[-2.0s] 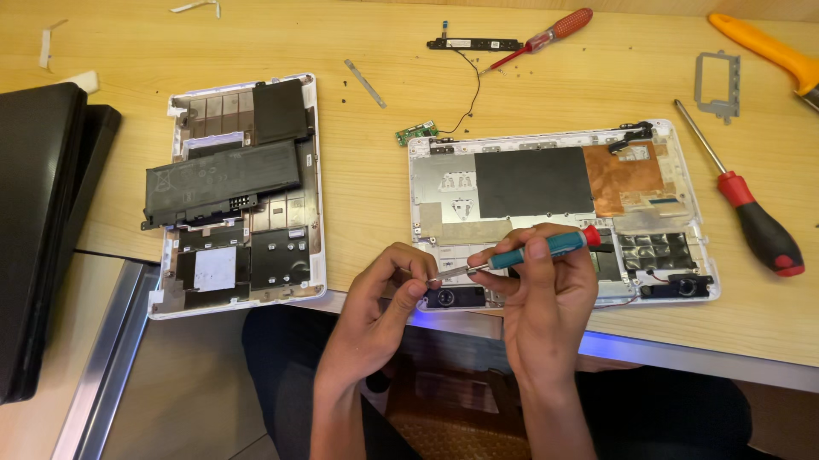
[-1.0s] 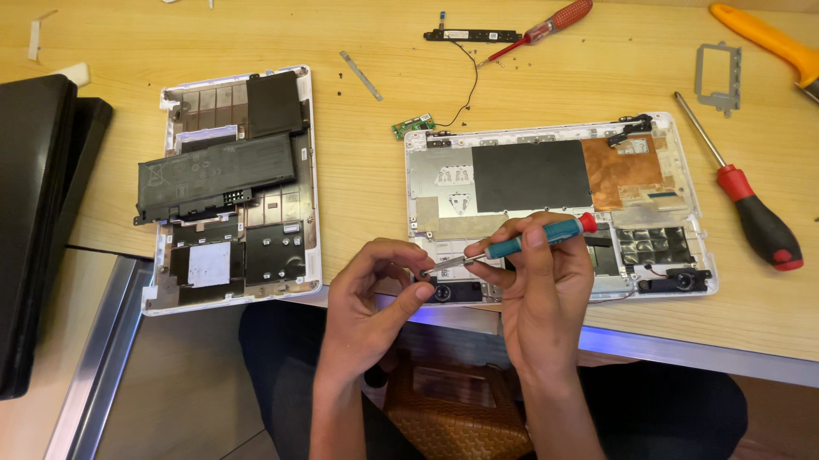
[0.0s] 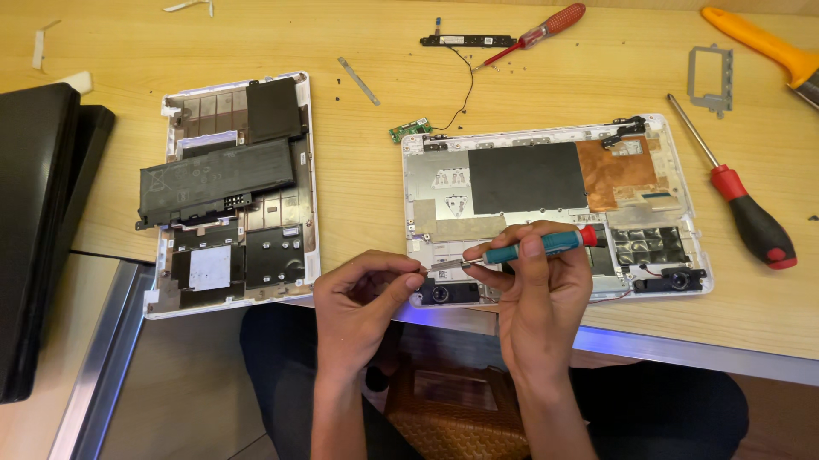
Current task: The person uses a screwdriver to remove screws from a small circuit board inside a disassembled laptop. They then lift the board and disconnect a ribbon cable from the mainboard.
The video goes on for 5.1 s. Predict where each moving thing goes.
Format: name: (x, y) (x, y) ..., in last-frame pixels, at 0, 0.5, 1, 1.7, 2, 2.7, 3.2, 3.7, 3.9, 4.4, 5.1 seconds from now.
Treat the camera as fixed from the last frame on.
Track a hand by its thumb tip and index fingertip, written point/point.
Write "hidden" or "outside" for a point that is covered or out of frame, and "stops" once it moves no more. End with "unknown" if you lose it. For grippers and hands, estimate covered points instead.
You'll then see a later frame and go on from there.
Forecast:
teal precision screwdriver with red cap: (516, 252) (516, 252) (518, 254) (514, 257) (515, 256) (513, 260) (511, 247) (440, 249) (431, 255) hidden hidden
left hand: (419, 276)/(414, 268) (427, 282)/(417, 273) (419, 275)/(411, 268) (426, 275)/(418, 271) (426, 278)/(416, 272) (431, 282)/(415, 274) (381, 257)/(385, 239) (376, 256)/(388, 243) (373, 255)/(386, 243) (411, 278)/(427, 249) (416, 273)/(433, 242)
right hand: (528, 237)/(520, 239) (528, 239)/(520, 240) (534, 241)/(523, 239) (522, 249)/(516, 245) (522, 249)/(517, 245) (522, 251)/(516, 246) (506, 228)/(509, 228) (411, 258)/(422, 250) (403, 270)/(415, 261) (417, 298)/(412, 260) (407, 279)/(426, 277)

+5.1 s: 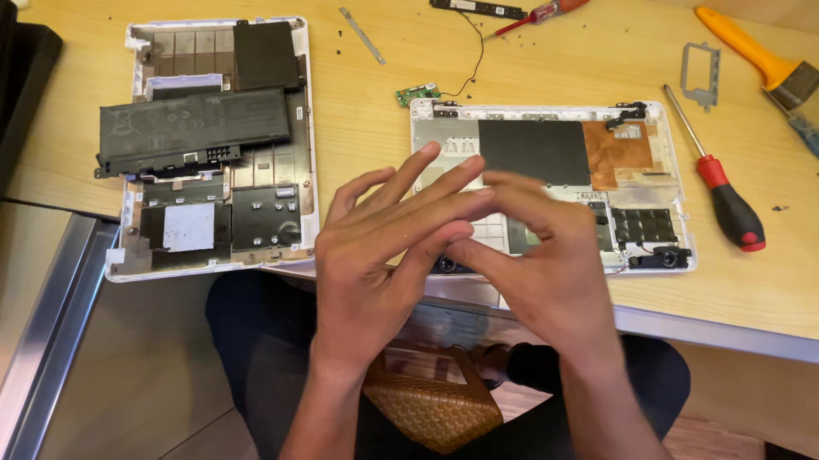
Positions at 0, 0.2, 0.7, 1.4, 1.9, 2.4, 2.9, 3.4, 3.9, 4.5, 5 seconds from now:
teal precision screwdriver with red cap: hidden hidden hidden hidden hidden (533, 223) (722, 224) (717, 235) (709, 236) (553, 237) (553, 233)
left hand: (463, 223)/(484, 191) (476, 228)/(498, 195) (476, 235)/(501, 210) (503, 213)/(518, 183) (483, 225)/(500, 194) (451, 238)/(436, 157) (483, 273)/(473, 246) (480, 275)/(485, 249) (476, 278)/(479, 253) (472, 277)/(471, 254) (471, 276)/(470, 254)
right hand: (436, 235)/(460, 233) (452, 240)/(439, 230) (452, 255)/(433, 190) (460, 221)/(482, 211) (465, 237)/(477, 232) (495, 242)/(495, 216) (701, 206)/(704, 205) (698, 215)/(701, 216) (738, 222)/(701, 217) (536, 233)/(555, 225) (534, 229)/(556, 220)

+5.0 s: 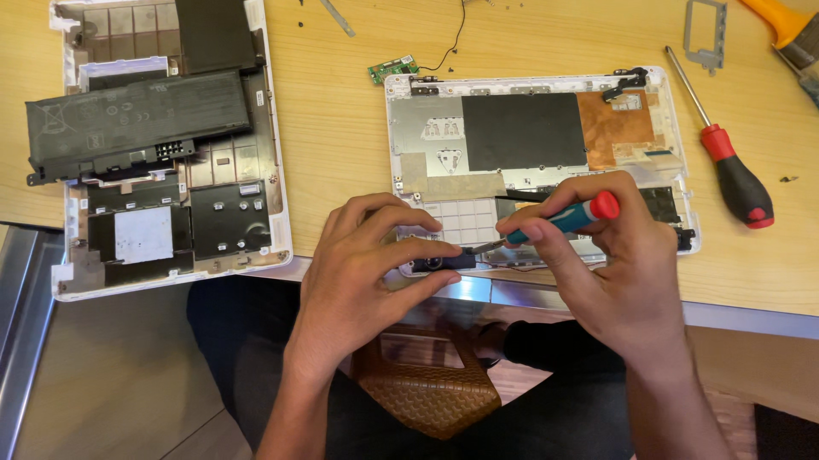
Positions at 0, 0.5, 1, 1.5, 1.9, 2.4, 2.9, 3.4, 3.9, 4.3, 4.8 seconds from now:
teal precision screwdriver with red cap: (548, 227) hidden hidden hidden hidden hidden hidden (595, 242) (717, 229) (715, 232) (710, 229)
left hand: (458, 277)/(457, 252) (598, 243)/(630, 166) (630, 269)/(632, 156) (627, 229)/(633, 109) (604, 194)/(625, 106) (613, 217)/(662, 135) (626, 231)/(656, 156) (672, 312)/(674, 146) (475, 251)/(490, 214) (476, 277)/(482, 226) (477, 283)/(490, 227)
right hand: (527, 224)/(551, 213) (504, 242)/(527, 231) (563, 271)/(546, 263) (541, 205)/(558, 225) (524, 232)/(510, 223) (539, 231)/(560, 255) (530, 264)/(541, 269) (566, 285)/(584, 248) (661, 209)/(670, 205) stops

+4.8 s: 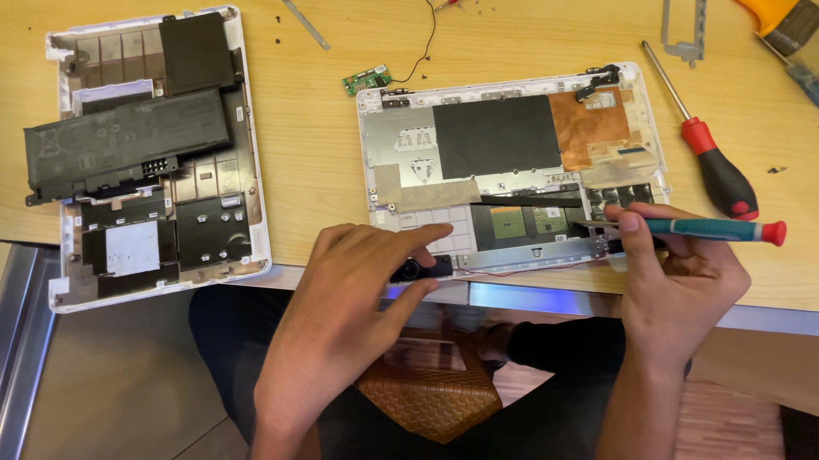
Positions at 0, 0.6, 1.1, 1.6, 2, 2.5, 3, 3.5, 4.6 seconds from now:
teal precision screwdriver with red cap: (678, 227) (797, 232) (800, 161) (716, 179) (713, 172) (753, 164) (714, 163) (710, 163) (716, 169)
left hand: (438, 288)/(449, 233) (516, 435)/(516, 421) (435, 344)/(436, 350) (432, 355)/(432, 361) (436, 355)/(438, 358) (436, 355)/(437, 357) (435, 356)/(433, 363) (434, 350)/(432, 352) (355, 103)/(347, 90)
right hand: (628, 206)/(636, 209) (773, 216)/(753, 218) (770, 152)/(731, 165) (692, 169)/(672, 186) (689, 161)/(662, 181) (722, 159)/(693, 168) (694, 166)/(664, 172) stops

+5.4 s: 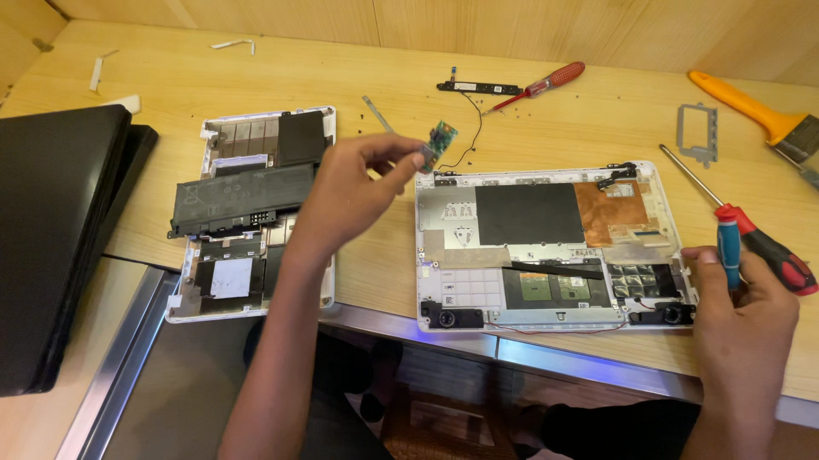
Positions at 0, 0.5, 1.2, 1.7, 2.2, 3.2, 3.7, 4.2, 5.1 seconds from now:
teal precision screwdriver with red cap: (731, 259) (668, 336) (515, 395) (509, 362) (461, 294) (465, 284) (454, 277) (474, 289) (463, 273)
small green circuit board: (438, 143) (485, 329) (475, 364) (473, 329) (426, 277) (428, 277) (426, 280) (435, 283) (432, 283)
left hand: (422, 157)/(432, 154) (468, 350)/(474, 330) (470, 389)/(470, 386) (436, 363)/(443, 349) (385, 313)/(402, 313) (401, 314)/(409, 289) (393, 309)/(408, 294) stops
right hand: (708, 252)/(688, 251) (636, 316)/(625, 313) (474, 406)/(475, 344) (470, 378)/(476, 302) (427, 308)/(427, 256) (438, 294)/(433, 252) (421, 295)/(421, 268) (455, 306)/(433, 271) (435, 278)/(459, 294)

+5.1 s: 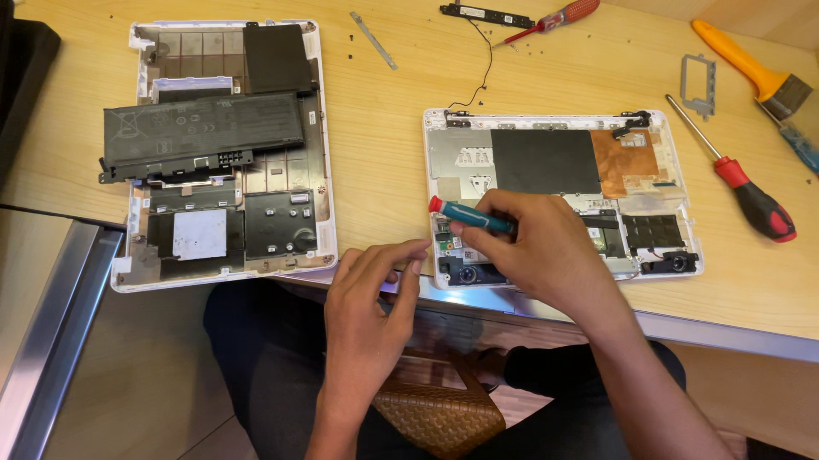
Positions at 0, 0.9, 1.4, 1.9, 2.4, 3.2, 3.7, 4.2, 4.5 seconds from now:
teal precision screwdriver with red cap: (489, 222) (478, 217) (486, 223) (749, 188) (742, 201) (604, 42) (541, 34) (513, 38) (517, 36)
left hand: (417, 266)/(431, 248) (430, 268)/(431, 248) (463, 284)/(443, 244) (467, 289)/(449, 236) (475, 287)/(444, 227) (431, 296)/(432, 284) stops
right hand: (456, 229)/(483, 246) (440, 244)/(451, 221) (452, 250)/(447, 224) (724, 175)/(725, 166) (725, 196)/(717, 191) (594, 43)/(614, 49) (532, 29)/(546, 28) (503, 36)/(522, 32) (507, 34)/(523, 28)

